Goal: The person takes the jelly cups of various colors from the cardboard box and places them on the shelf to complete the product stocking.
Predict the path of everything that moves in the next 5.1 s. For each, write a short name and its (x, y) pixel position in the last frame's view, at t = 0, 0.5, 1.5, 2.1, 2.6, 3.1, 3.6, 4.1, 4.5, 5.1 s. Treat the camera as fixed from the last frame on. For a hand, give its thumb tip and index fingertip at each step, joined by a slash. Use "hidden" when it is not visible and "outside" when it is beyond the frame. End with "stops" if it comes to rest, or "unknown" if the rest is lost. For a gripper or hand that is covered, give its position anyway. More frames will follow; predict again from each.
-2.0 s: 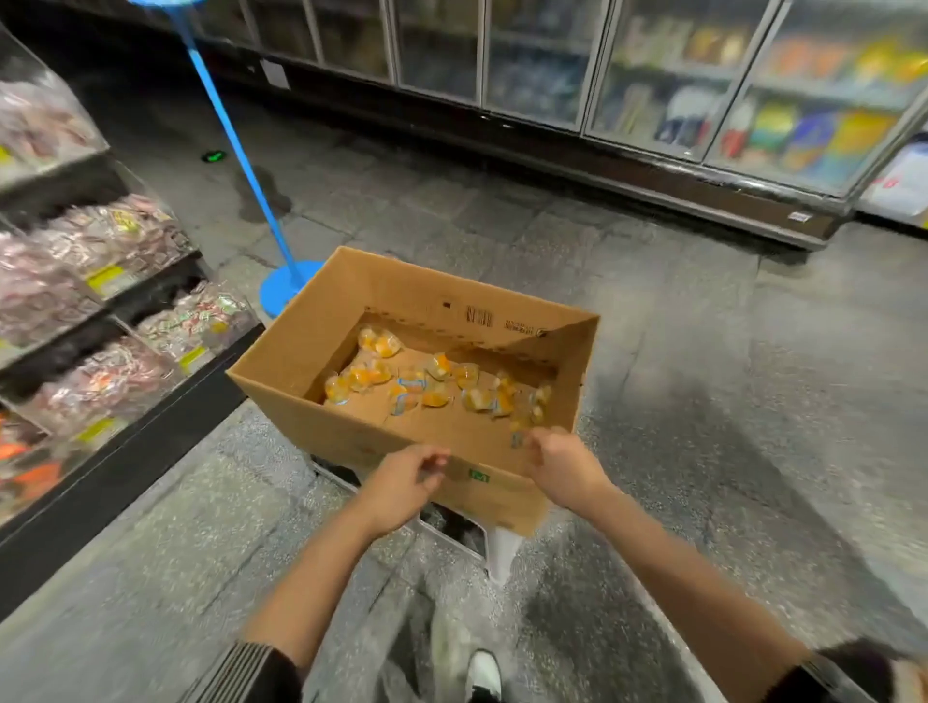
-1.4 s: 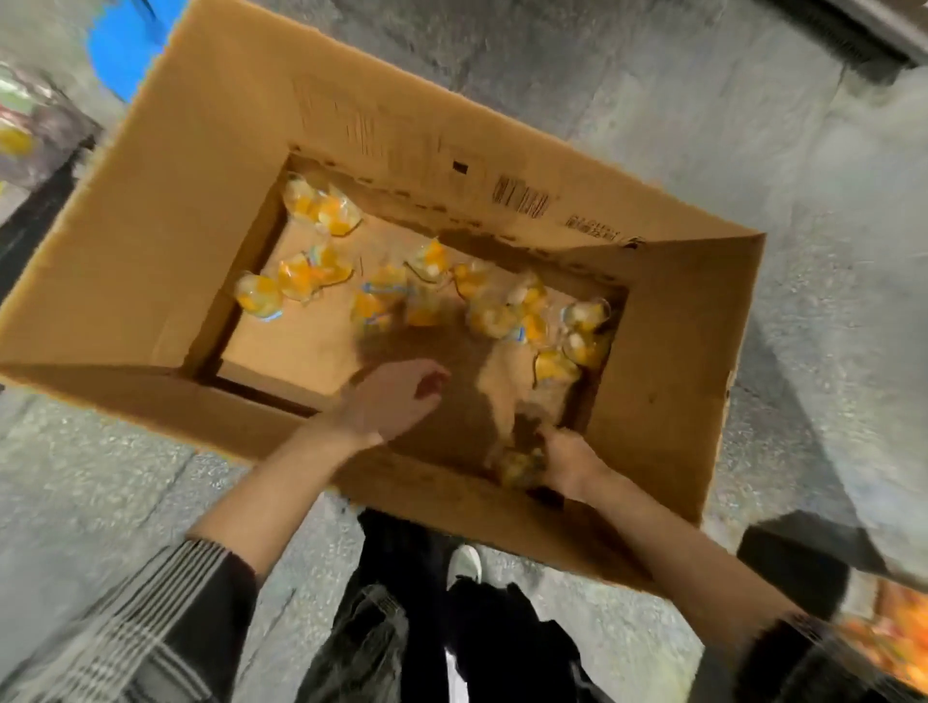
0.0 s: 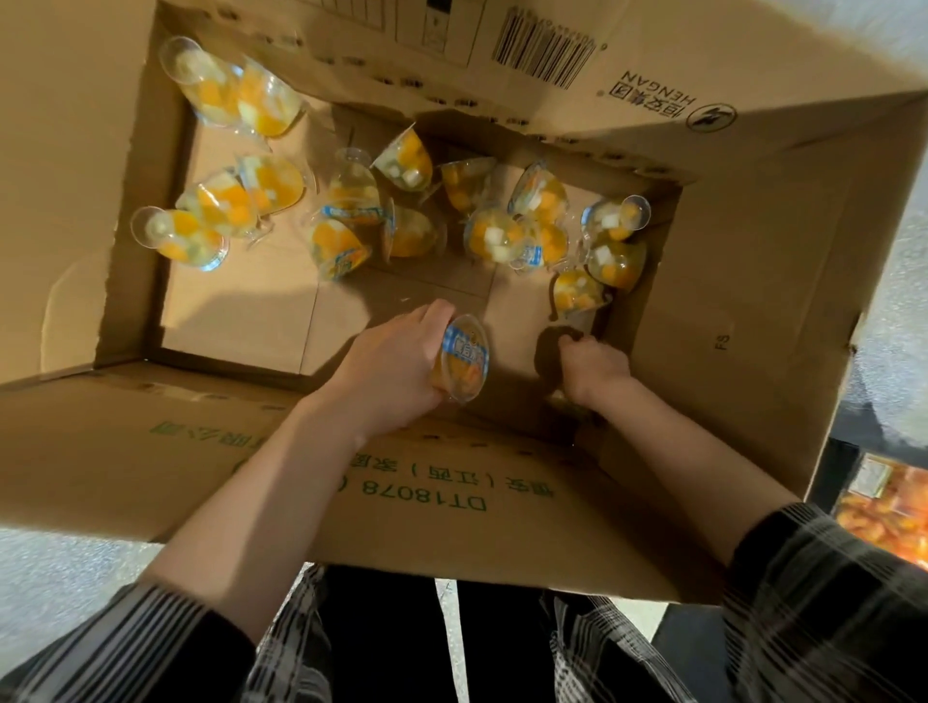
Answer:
yellow fruit jelly cup with blue label: (455, 358) (463, 348) hidden hidden hidden outside outside outside outside outside
yellow fruit jelly cup with blue label: (567, 394) (523, 384) hidden hidden hidden outside outside outside outside outside
right hand: (567, 381)/(565, 345) (521, 392)/(550, 347) unknown

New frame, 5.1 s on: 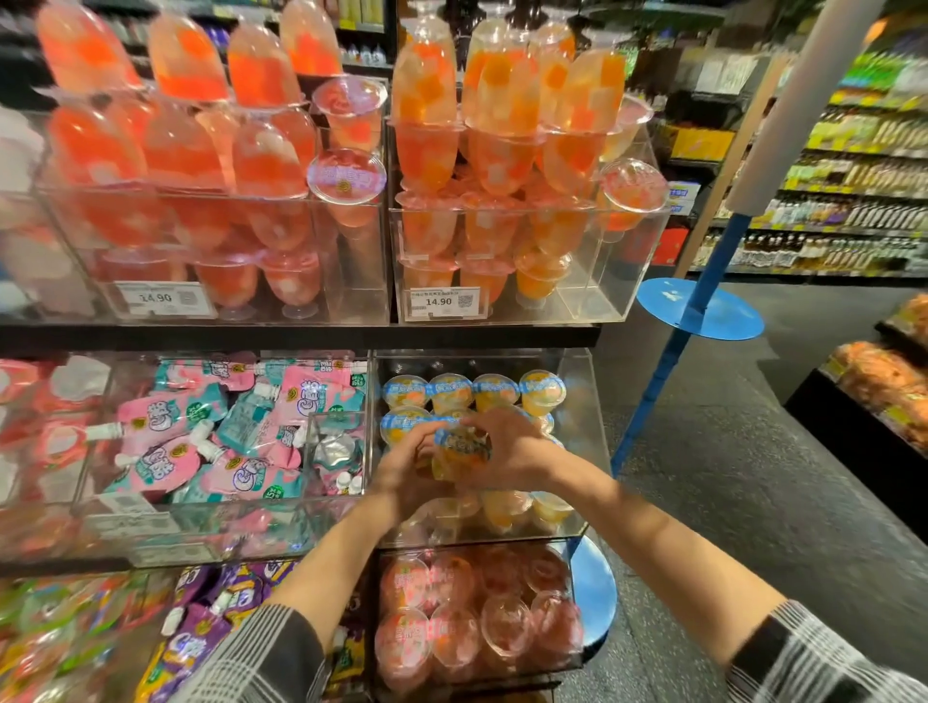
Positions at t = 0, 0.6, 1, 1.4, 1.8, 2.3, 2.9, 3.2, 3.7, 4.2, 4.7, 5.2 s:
yellow fruit jelly cup with blue label: (461, 451) (503, 422) stops
left hand: (447, 429)/(464, 434) (442, 466)/(445, 431) (445, 453)/(441, 423) (432, 453)/(438, 435) (310, 601)/(320, 577) unknown
right hand: (456, 487)/(457, 428) (558, 444)/(555, 399) (557, 421)/(547, 405) (562, 427)/(543, 393) (454, 459)/(453, 454) unknown

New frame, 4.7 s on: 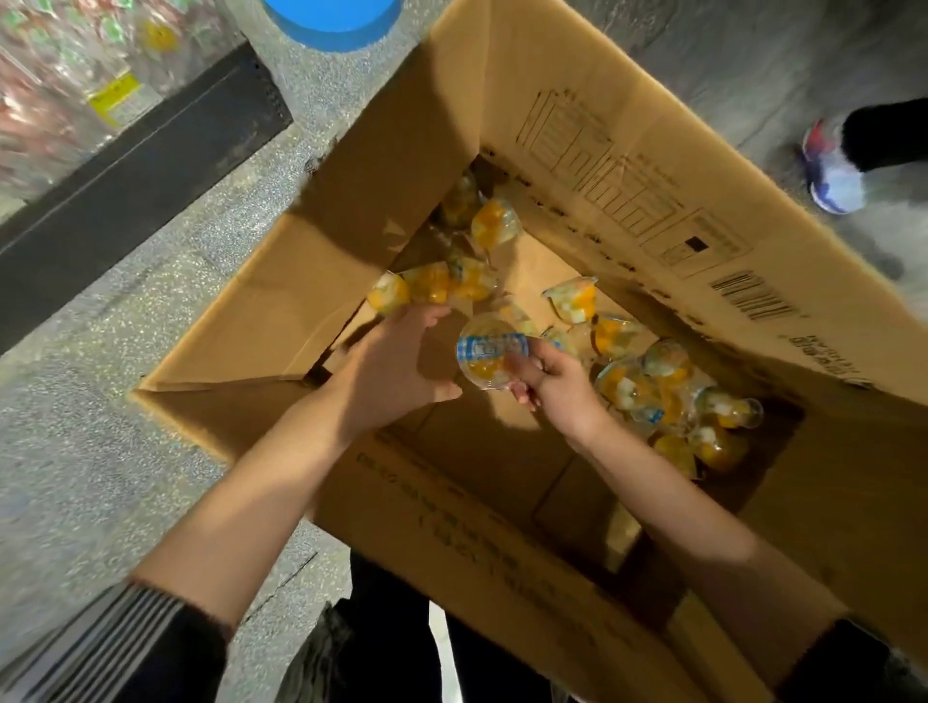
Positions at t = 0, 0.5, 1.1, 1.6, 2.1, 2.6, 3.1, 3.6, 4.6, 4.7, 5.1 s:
yellow fruit jelly cup with blue label: (490, 352) (455, 374) (452, 371) (559, 367) outside hidden hidden hidden hidden hidden hidden
yellow fruit jelly cup with blue label: (516, 322) (518, 329) (519, 334) (642, 352) outside hidden hidden hidden outside outside outside
left hand: (462, 387)/(444, 299) (470, 409)/(457, 340) (476, 404)/(459, 342) (558, 428)/(578, 320) unknown
right hand: (513, 360)/(502, 357) (530, 356)/(519, 325) (545, 339)/(517, 311) (698, 357)/(682, 316) unknown

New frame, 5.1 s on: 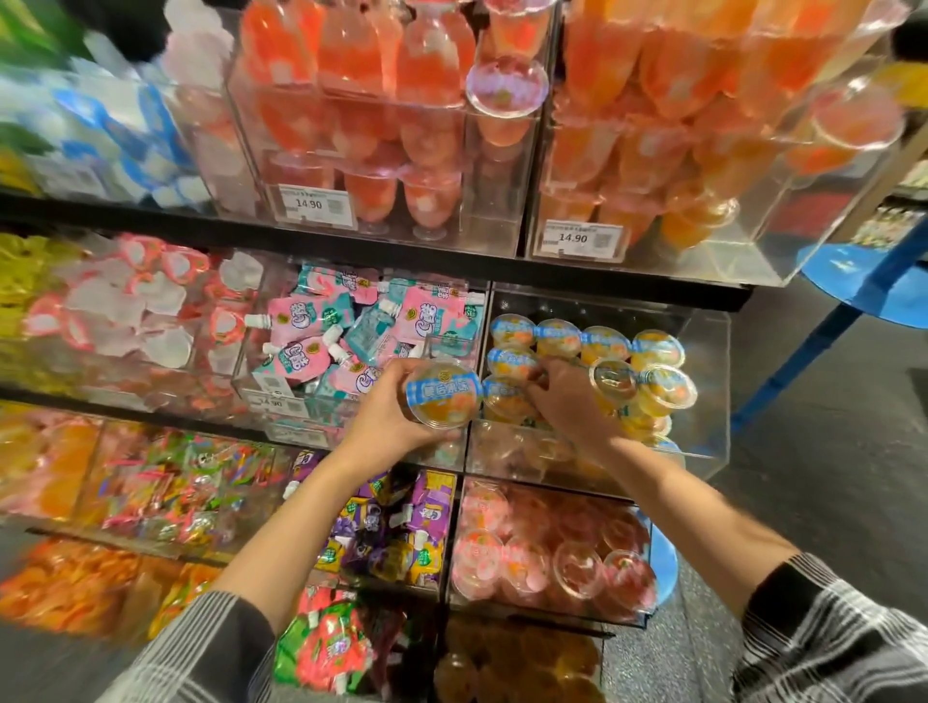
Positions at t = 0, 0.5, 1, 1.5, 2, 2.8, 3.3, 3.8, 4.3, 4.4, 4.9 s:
yellow fruit jelly cup with blue label: (441, 394) (517, 388) (576, 387) (561, 411) (556, 418) stops
left hand: (459, 436)/(433, 374) (523, 430)/(514, 367) (519, 435)/(512, 374) (504, 443)/(510, 374) (517, 457)/(510, 376) outside unknown
right hand: (519, 379)/(530, 379) (530, 372)/(528, 385) (589, 373)/(593, 403) (570, 399)/(596, 433) (568, 398)/(592, 412) outside unknown

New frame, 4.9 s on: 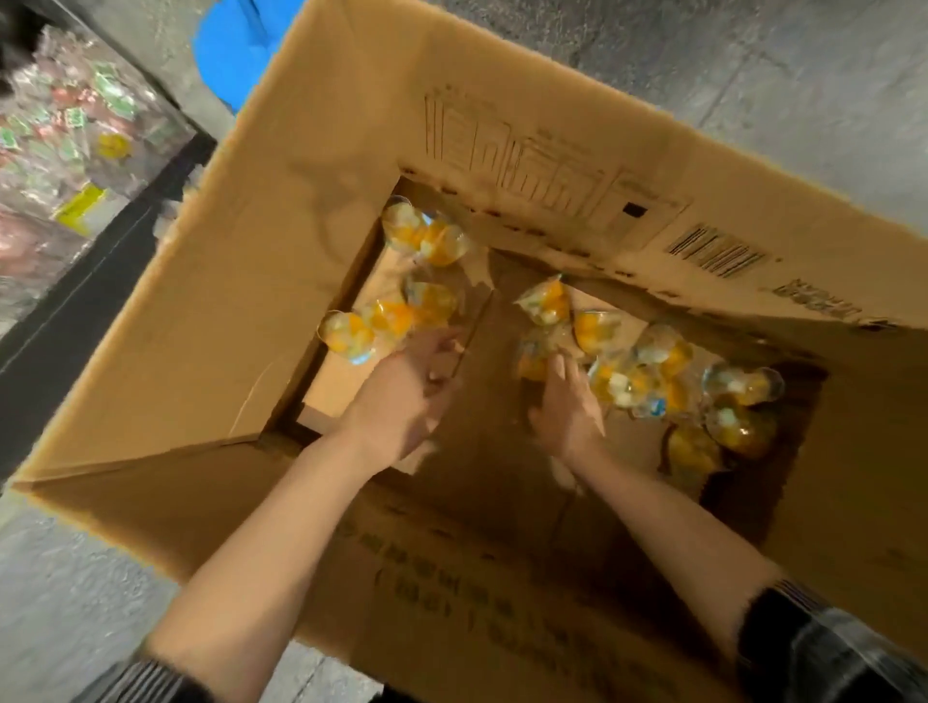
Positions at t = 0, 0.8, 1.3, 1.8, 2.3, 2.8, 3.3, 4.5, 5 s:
yellow fruit jelly cup with blue label: (536, 358) (496, 411) (476, 398) (521, 416) outside hidden hidden hidden hidden
yellow fruit jelly cup with blue label: (619, 381) (619, 381) (603, 379) (635, 403) hidden hidden hidden hidden hidden
left hand: (455, 378)/(458, 330) (508, 464)/(486, 355) (499, 448)/(480, 350) (541, 477)/(533, 356) unknown
right hand: (535, 405)/(550, 356) (494, 467)/(502, 404) (591, 393)/(625, 354) (616, 446)/(662, 368) unknown

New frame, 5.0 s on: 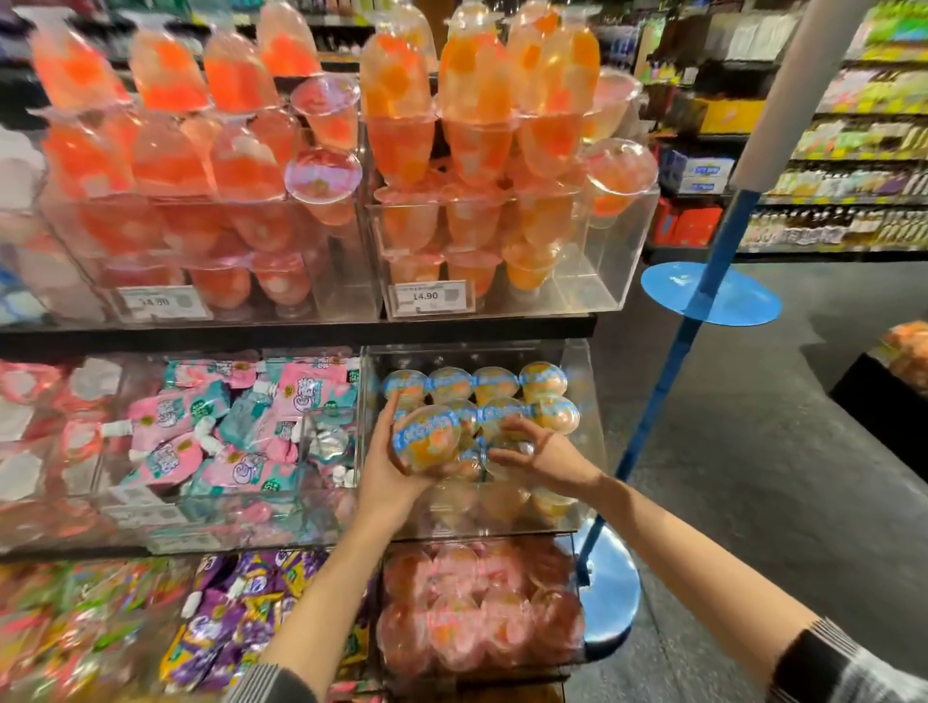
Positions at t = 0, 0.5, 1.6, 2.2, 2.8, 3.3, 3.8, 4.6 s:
yellow fruit jelly cup with blue label: (428, 438) (442, 435) (567, 435) (561, 453) (579, 474) (579, 474) hidden hidden
left hand: (452, 476)/(403, 401) (459, 474)/(419, 402) (509, 454)/(502, 429) (504, 458)/(503, 418) (405, 627)/(406, 555) unknown
right hand: (490, 460)/(497, 427) (495, 450)/(505, 424) (561, 473)/(547, 405) (559, 493)/(539, 428) (467, 529)/(454, 481) unknown

